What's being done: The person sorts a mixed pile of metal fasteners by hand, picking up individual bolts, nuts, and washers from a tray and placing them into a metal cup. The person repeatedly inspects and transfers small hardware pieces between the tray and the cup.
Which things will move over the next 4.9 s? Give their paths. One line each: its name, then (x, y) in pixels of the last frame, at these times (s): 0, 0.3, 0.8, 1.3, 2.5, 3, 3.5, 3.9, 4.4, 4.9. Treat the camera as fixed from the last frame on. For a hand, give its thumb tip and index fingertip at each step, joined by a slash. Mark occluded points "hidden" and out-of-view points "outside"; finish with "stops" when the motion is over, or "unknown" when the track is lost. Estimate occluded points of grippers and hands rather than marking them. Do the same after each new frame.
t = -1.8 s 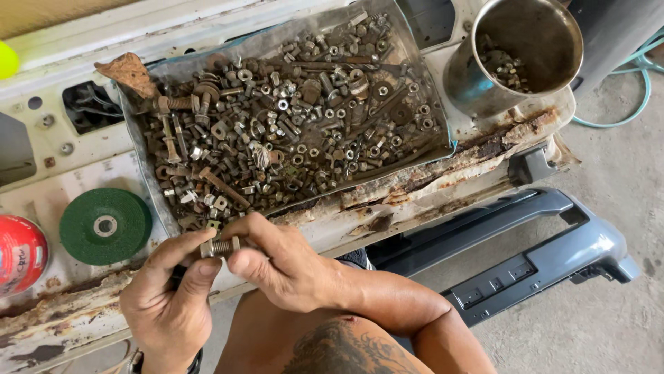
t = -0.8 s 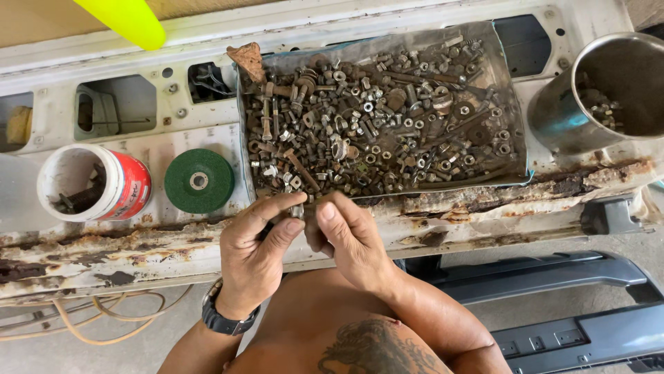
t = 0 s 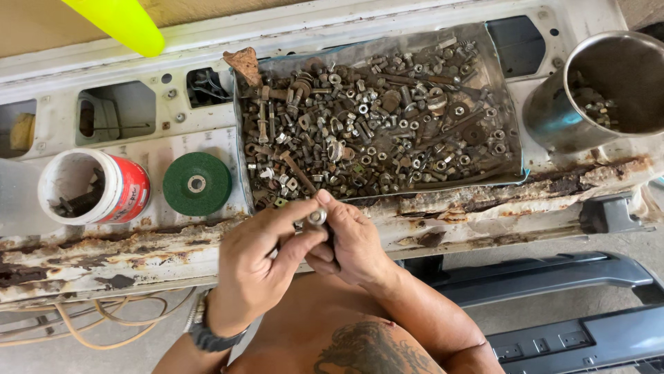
short thick hex bolt: (316, 217) (329, 216) (334, 215) (309, 223) (307, 236) (307, 232) (304, 236) (391, 213) hidden hidden
silver flange nut: (315, 216) (329, 215) (326, 214) (296, 227) (296, 241) (295, 238) (295, 240) (310, 215) (318, 183) (347, 203)
left hand: (319, 238)/(313, 203) (343, 350)/(315, 365) (317, 291)/(316, 268) (299, 237)/(292, 211) (298, 249)/(290, 223) (300, 248)/(288, 220) (303, 247)/(288, 223) (315, 225)/(301, 198) (339, 196)/(334, 174) (346, 211)/(358, 199)
right hand: (333, 192)/(322, 231) (344, 192)/(329, 228) (349, 211)/(334, 211) (329, 228)/(313, 216) (335, 234)/(309, 227) (314, 236)/(303, 223) (315, 239)/(320, 228) (396, 216)/(394, 206) (445, 212)/(443, 194) (402, 216)/(388, 220)

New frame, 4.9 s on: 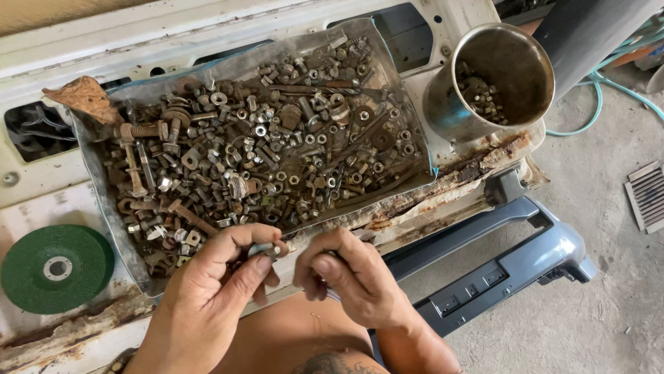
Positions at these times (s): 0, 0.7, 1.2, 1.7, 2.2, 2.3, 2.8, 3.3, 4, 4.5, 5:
long thin bolt: hidden (298, 224) (312, 193) (278, 194) (231, 218) (230, 223) (245, 242) (251, 225) (254, 233) (272, 242) (282, 257)
small silver nut: hidden hidden hidden hidden (338, 109) (335, 140) (295, 187) (281, 208) (278, 225) (281, 243) (282, 255)
left hand: (262, 261)/(273, 241) (302, 245)/(303, 210) (307, 204)/(305, 192) (280, 209)/(266, 191) (228, 234)/(224, 215) (233, 248)/(230, 224) (243, 264)/(226, 233) (239, 255)/(226, 225) (251, 249)/(243, 227) (258, 251)/(252, 241) (275, 273)/(267, 263)
right hand: (325, 259)/(311, 264) (318, 216)/(312, 207) (334, 203)/(328, 183) (317, 71)/(322, 59) (351, 110)/(333, 109) (351, 144)/(334, 131) (314, 184)/(285, 187) (283, 217)/(268, 192) (280, 227)/(285, 215) (280, 254)/(279, 235) (283, 240)/(296, 245)

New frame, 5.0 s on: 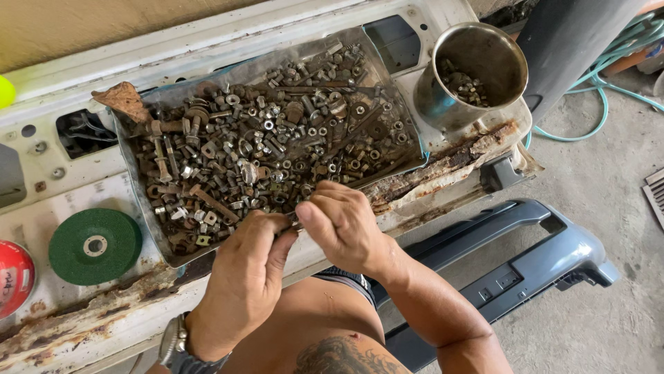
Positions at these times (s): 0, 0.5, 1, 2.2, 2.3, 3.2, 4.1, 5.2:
long thin bolt: (295, 223) (285, 221) (290, 233) (300, 255) (300, 245) (363, 162) (370, 149) (371, 150)
small silver nut: (294, 212) (295, 221) (302, 227) hidden hidden (353, 161) (360, 146) (362, 146)
small dark nut: hidden hidden hidden hidden hidden hidden (265, 83) (292, 93)
left hand: (289, 235)/(283, 227) (280, 236)/(275, 227) (282, 246)/(275, 230) (292, 251)/(292, 269) (294, 247)/(289, 253) (229, 130)/(238, 108) (261, 85)/(261, 89) (285, 104)/(292, 94)
right hand: (295, 209)/(307, 218) (299, 240)/(303, 215) (301, 231)/(308, 242) (293, 256)/(304, 241) (310, 234)/(312, 241) (384, 148)/(370, 179) (391, 142)/(377, 168) (395, 139)/(379, 171)

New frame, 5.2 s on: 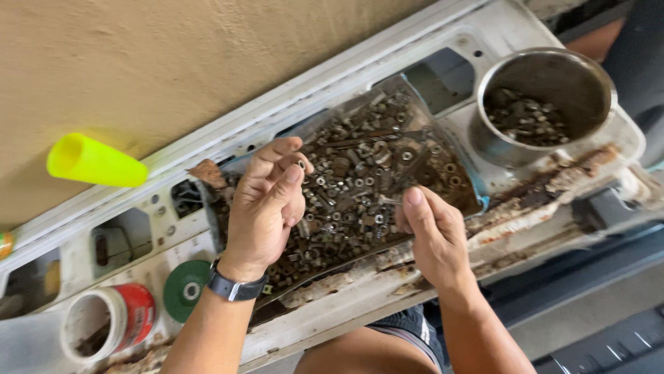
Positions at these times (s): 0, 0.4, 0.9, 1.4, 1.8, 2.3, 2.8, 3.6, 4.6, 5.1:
long thin bolt: (391, 202) (395, 204) (326, 266) (288, 284) (305, 278) (291, 257) (326, 320) (327, 321) (313, 320) (320, 322)
small silver nut: (381, 198) (384, 204) (340, 242) (295, 281) hidden hidden hidden hidden hidden hidden
small dark nut: (300, 165) (378, 204) hidden hidden hidden hidden hidden hidden hidden hidden
left hand: (294, 177)/(301, 165) (379, 217)/(381, 189) (319, 272)/(317, 255) (284, 293)/(281, 280) (292, 291)/(294, 279) (286, 271)/(292, 260) (334, 331)/(335, 312) (319, 326)/(316, 309) (307, 329)/(307, 311) (318, 331)/(318, 317)
right hand: (414, 191)/(404, 221) (424, 185)/(416, 219) (332, 260)/(343, 276) (293, 295)/(298, 270) (320, 270)/(320, 260) (347, 228)/(356, 219) (332, 326)/(317, 306) (338, 315)/(332, 311) (325, 324)/(322, 313) (333, 321)/(327, 313)

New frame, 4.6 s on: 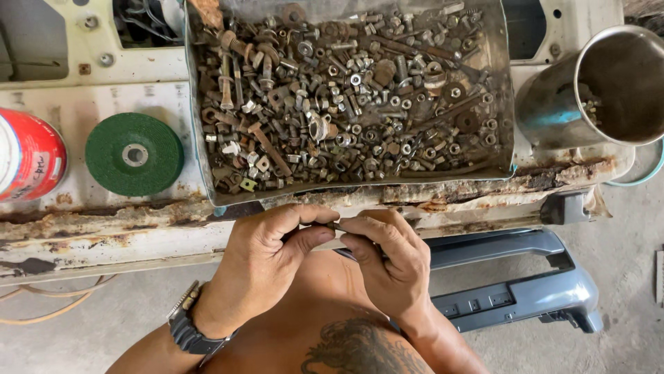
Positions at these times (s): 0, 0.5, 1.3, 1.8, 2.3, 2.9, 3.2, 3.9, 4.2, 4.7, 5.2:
long thin bolt: (336, 226) (346, 231) (356, 232) (363, 233) (371, 236) (363, 243) (361, 239) (358, 228) (356, 223) (378, 217) hidden
small dark nut: hidden hidden hidden (355, 231) (364, 234) hidden hidden hidden hidden (376, 216) hidden
left hand: (325, 233)/(332, 214) (339, 240)/(343, 224) (343, 243)/(359, 226) (364, 245)/(363, 212) (367, 246)/(363, 228) (349, 258)/(356, 235) (354, 261)/(358, 237) (358, 225)/(342, 233) (366, 231)/(357, 215) (385, 229)/(382, 210) (376, 237)/(359, 226)
right hand: (349, 235)/(353, 222) (360, 233)/(364, 224) (375, 226)/(358, 227) (380, 228)/(366, 234) (388, 232)/(376, 233) (372, 225)/(360, 249) (374, 226)/(361, 259) (365, 235)/(359, 231) (369, 220)/(357, 218) (388, 211)/(371, 236) (385, 213)/(380, 250)

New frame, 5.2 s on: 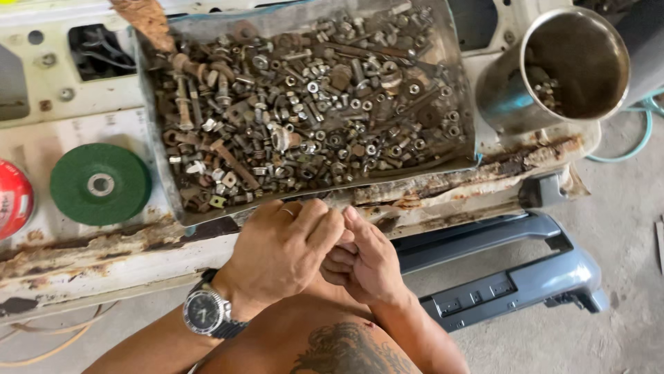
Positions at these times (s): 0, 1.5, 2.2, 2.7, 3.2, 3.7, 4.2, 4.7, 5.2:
long thin bolt: hidden (323, 227) (338, 217) (364, 211) (344, 214) (344, 221) (355, 225) (358, 230) (353, 231)
small dark nut: hidden (300, 207) (332, 201) (353, 197) (336, 211) (339, 219) (348, 224) (354, 229) hidden
left hand: (344, 234)/(328, 225) (302, 217)/(304, 199) (306, 182)/(297, 171) (355, 209)/(358, 188) (334, 223)/(333, 206) (340, 228)/(337, 211) (349, 233)/(344, 206) (354, 237)/(344, 227) (361, 253)/(336, 243)
right hand: (357, 210)/(357, 246) (330, 234)/(333, 219) (344, 227)/(345, 217) (363, 224)/(371, 213) (348, 222)/(357, 214) (349, 222)/(353, 212) (370, 220)/(359, 220) (373, 224)/(362, 226) (372, 224)/(360, 249)

